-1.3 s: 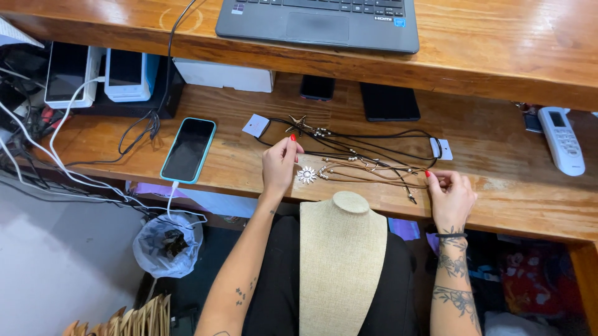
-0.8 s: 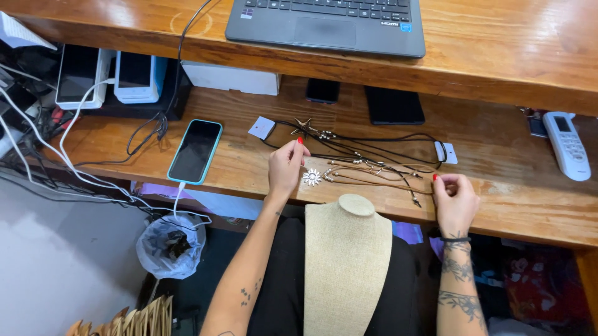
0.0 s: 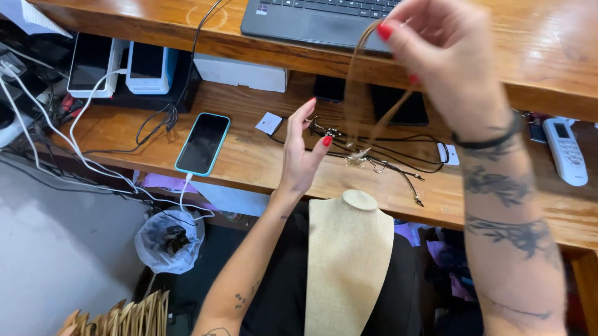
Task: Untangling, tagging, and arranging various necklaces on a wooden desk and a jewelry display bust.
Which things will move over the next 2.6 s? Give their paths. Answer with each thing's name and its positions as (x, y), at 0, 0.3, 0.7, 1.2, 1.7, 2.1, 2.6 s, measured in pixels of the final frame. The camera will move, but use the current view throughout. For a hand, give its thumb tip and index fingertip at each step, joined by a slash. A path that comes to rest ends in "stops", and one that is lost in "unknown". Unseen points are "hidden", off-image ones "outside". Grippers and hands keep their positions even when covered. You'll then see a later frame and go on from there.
brown cord necklace with sun pendant: (360, 117) (412, 134) (367, 298) (349, 265) (349, 266) (351, 269) (353, 270)
left hand: (328, 138)/(313, 102) (384, 181)/(357, 100) (363, 313)/(366, 317) (338, 226)/(330, 219) (285, 156)/(286, 153) (278, 138)/(270, 126) (286, 136)/(263, 121)
right hand: (382, 30)/(387, 30) (481, 34)/(487, 43) (391, 267)/(391, 262) (360, 183)/(360, 178) (353, 190)/(350, 189) (363, 195)/(359, 193) (360, 200)/(351, 190)

